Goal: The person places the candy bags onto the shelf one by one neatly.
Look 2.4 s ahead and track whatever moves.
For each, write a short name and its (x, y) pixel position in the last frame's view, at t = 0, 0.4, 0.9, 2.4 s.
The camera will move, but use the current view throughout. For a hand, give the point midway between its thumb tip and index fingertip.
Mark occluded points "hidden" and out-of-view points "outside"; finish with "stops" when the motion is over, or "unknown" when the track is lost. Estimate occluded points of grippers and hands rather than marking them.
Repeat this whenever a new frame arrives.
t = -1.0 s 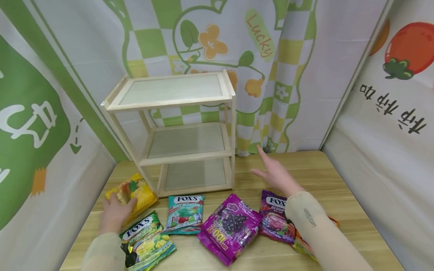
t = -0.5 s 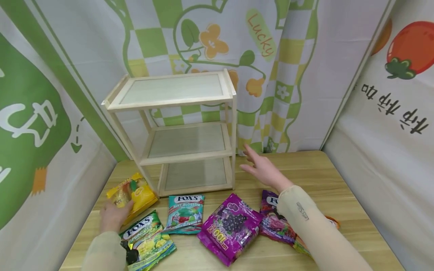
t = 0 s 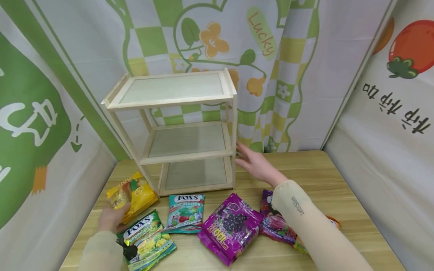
left hand: (117, 204) (118, 206) (117, 204) (110, 193)

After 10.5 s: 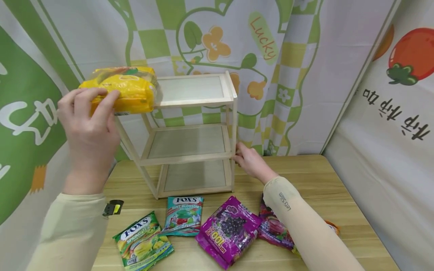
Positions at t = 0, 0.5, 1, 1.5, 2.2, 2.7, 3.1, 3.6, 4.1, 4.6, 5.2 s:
yellow mango candy bag: (121, 90) (122, 90) (122, 88) (126, 83) stops
left hand: (108, 97) (118, 102) (120, 97) (126, 91) (130, 91) (125, 96) (102, 102) (113, 122) (130, 138) (134, 145) (132, 150)

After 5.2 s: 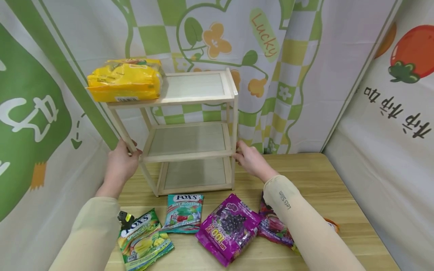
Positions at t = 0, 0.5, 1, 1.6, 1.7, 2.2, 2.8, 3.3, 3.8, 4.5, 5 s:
magenta grape candy bag: (229, 227) (229, 227) (229, 227) (229, 227) (229, 227) (229, 227) (229, 227) (226, 228) (222, 224) (229, 226) (231, 219)
right hand: (227, 152) (227, 152) (231, 161) (228, 191) (226, 196) (226, 228) (229, 239) (227, 231) (225, 227) (226, 218) (227, 206)

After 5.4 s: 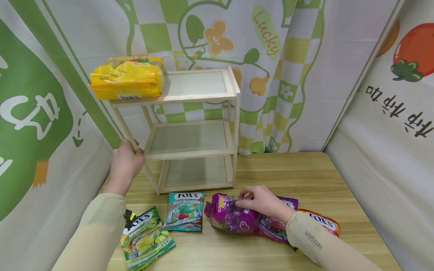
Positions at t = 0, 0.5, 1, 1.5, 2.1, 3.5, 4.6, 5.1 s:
magenta grape candy bag: (233, 213) (235, 208) (235, 207) (235, 206) (236, 205) (241, 219) (245, 228) (253, 212)
right hand: (230, 199) (235, 194) (234, 191) (235, 197) (235, 194) (244, 203) (247, 206) (258, 192)

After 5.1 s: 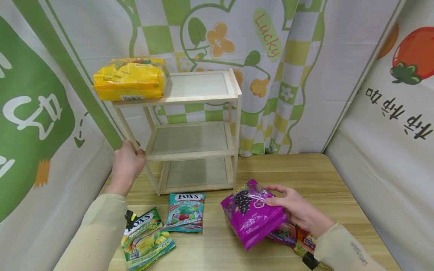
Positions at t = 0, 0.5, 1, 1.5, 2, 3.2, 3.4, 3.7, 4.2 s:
magenta grape candy bag: (254, 213) (264, 189) (273, 170) (279, 151) (280, 135) (283, 112) (281, 109) (281, 105) (280, 96)
right hand: (259, 193) (272, 173) (284, 157) (291, 141) (294, 126) (300, 103) (299, 101) (299, 96) (299, 88)

